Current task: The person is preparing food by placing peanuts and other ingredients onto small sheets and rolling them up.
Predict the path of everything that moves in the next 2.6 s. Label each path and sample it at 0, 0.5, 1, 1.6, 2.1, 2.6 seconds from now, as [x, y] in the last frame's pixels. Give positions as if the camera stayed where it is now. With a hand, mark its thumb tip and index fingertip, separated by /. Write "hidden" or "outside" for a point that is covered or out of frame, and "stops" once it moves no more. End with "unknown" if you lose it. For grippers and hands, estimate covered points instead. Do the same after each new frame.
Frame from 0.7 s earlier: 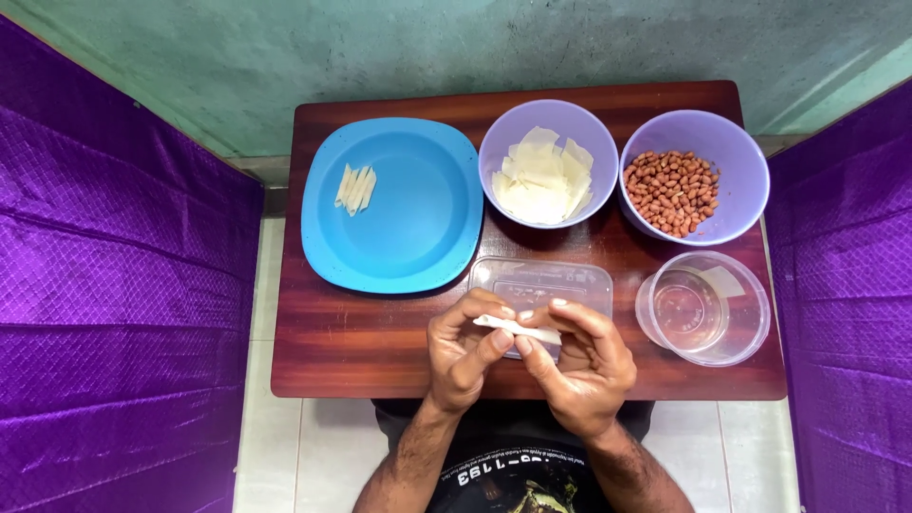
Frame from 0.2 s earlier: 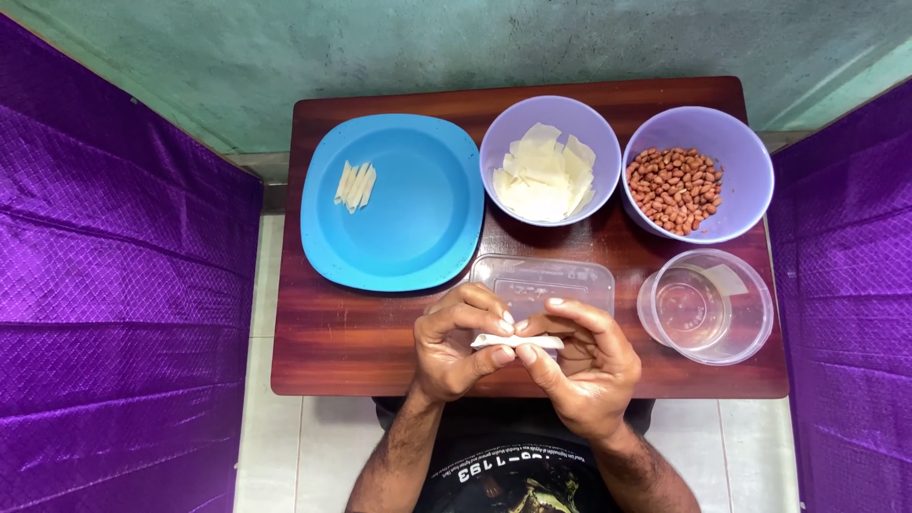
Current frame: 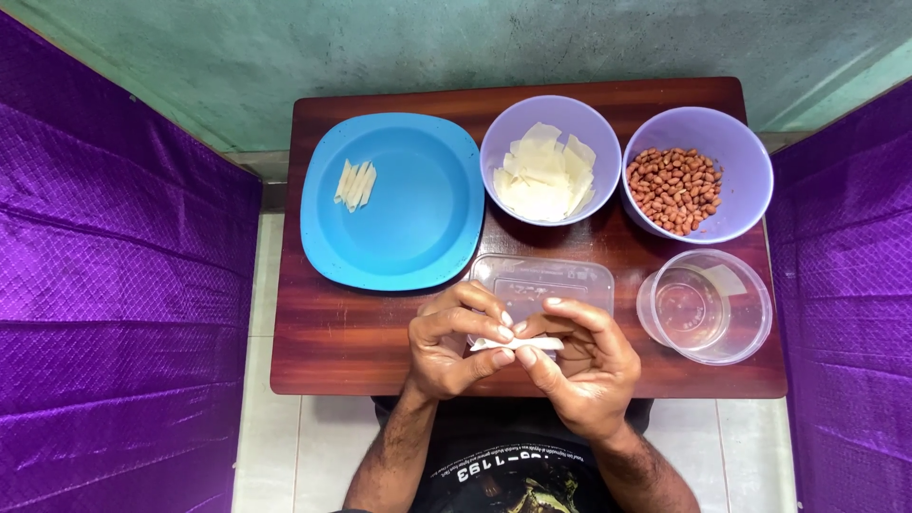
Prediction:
rolled white pastry sheet: [516, 343] [510, 348] [511, 347] [512, 346] [511, 347] [502, 332]
right hand: [521, 352]/[549, 305] [514, 357]/[541, 308] [514, 354]/[543, 303] [515, 351]/[544, 303] [516, 354]/[543, 307] [511, 347]/[517, 334]

